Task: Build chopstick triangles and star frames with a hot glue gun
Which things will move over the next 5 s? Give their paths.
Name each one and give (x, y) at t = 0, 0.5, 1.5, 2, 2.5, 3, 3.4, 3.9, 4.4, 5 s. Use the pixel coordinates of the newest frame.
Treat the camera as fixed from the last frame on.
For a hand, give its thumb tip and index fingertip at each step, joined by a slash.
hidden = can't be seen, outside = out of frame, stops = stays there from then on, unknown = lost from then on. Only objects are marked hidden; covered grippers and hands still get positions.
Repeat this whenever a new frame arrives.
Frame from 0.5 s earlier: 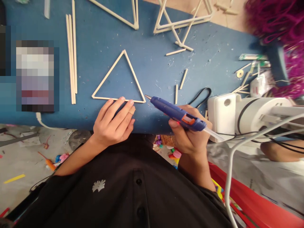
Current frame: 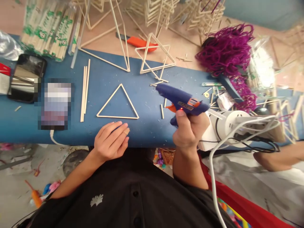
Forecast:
blue hot glue gun: (184, 101) (186, 94) (188, 85) stops
left hand: (126, 136)/(131, 130) (120, 139)/(125, 134) (112, 117)/(103, 97) (122, 117)/(115, 94) (124, 116)/(114, 93) (123, 113)/(113, 92) (125, 108)/(113, 88) (114, 124)/(100, 104) (131, 155)/(133, 151) (119, 132)/(117, 126)

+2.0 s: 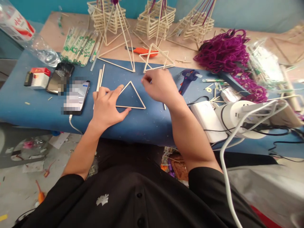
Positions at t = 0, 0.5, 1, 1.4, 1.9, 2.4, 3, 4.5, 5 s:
left hand: (128, 108)/(123, 87) (130, 107)/(122, 86) (129, 104)/(122, 85) (131, 100)/(121, 82) (120, 107)/(111, 91) (136, 149)/(138, 147) (126, 132)/(124, 127) (113, 136)/(110, 132) unknown
right hand: (144, 80)/(143, 85) (142, 70)/(141, 77) (140, 71)/(142, 78) (143, 72)/(142, 77) (140, 75)/(139, 80) (139, 169)/(133, 161) (145, 148)/(143, 141) unknown

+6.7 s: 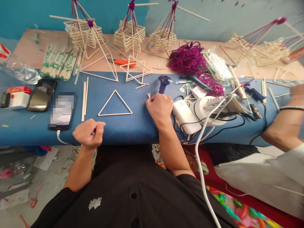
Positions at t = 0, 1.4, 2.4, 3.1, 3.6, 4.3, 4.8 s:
long wooden chopstick: (87, 96) (87, 96) hidden (133, 109) (127, 109) (130, 111) (131, 113)
short chopstick piece: (148, 96) (143, 98) (143, 98) (143, 98) (145, 100) (133, 112) (135, 106)
left hand: (100, 123)/(104, 125) (82, 105)/(82, 106) unknown
right hand: (151, 99)/(152, 100) (145, 100)/(147, 103) (114, 113)/(113, 109) (135, 104)/(131, 103) (149, 102)/(148, 103) (132, 110)/(137, 111) (127, 109)/(134, 111)

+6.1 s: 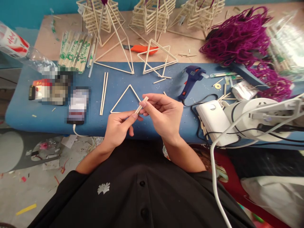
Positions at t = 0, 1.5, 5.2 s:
long wooden chopstick: (136, 112) (135, 112) (120, 112)
short chopstick piece: (142, 106) (149, 107) (144, 107)
left hand: (139, 113)/(143, 115) (135, 113)/(139, 103) (117, 115)/(125, 114)
right hand: (138, 101)/(142, 98) (151, 99)/(154, 104) unknown

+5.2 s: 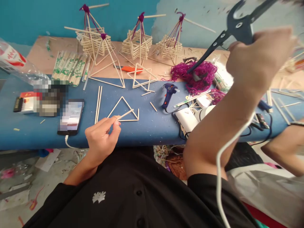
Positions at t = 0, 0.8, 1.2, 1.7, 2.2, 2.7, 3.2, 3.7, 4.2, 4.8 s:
blue pipe cutter: hidden (140, 108) (142, 114) (138, 112) (130, 117) (130, 120) (130, 121) (130, 120) (131, 115) (139, 88)
long wooden chopstick: (119, 118) (121, 120) (122, 120) (116, 110) (121, 115) (123, 116) (124, 117) (124, 117) (127, 109) (127, 83)

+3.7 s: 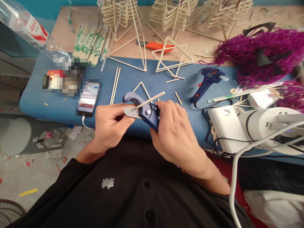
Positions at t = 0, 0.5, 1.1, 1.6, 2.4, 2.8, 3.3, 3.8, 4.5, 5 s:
blue pipe cutter: (146, 112) (148, 105) (161, 68) (168, 56) (218, 41) (190, 67) (188, 68) (196, 52) (170, 53) (163, 55)
long wooden chopstick: (139, 106) (144, 97) (150, 62) (156, 49) (137, 30) (116, 81) (110, 79) (154, 79) (146, 89) (143, 91)
long wooden chopstick: (116, 87) (116, 87) (116, 87) (116, 87) (116, 87) (116, 87) (116, 84) (175, 77) (156, 78) (150, 81)
left hand: (137, 110)/(134, 123) (141, 100)/(132, 120) (149, 65)/(143, 82) (151, 52)/(148, 63) (137, 38)/(133, 54) (116, 92)/(112, 88) (108, 86)/(108, 87) (155, 87)/(161, 89) (152, 92)/(153, 96) (148, 92)/(150, 94)
right hand: (155, 125)/(150, 108) (153, 118)/(151, 108) (155, 85)/(160, 86) (160, 72)/(161, 78) (182, 60)/(180, 74) (167, 81)/(173, 91) (167, 83)/(171, 91) (154, 78)/(157, 79) (148, 78)/(152, 82) (145, 81)/(147, 83)

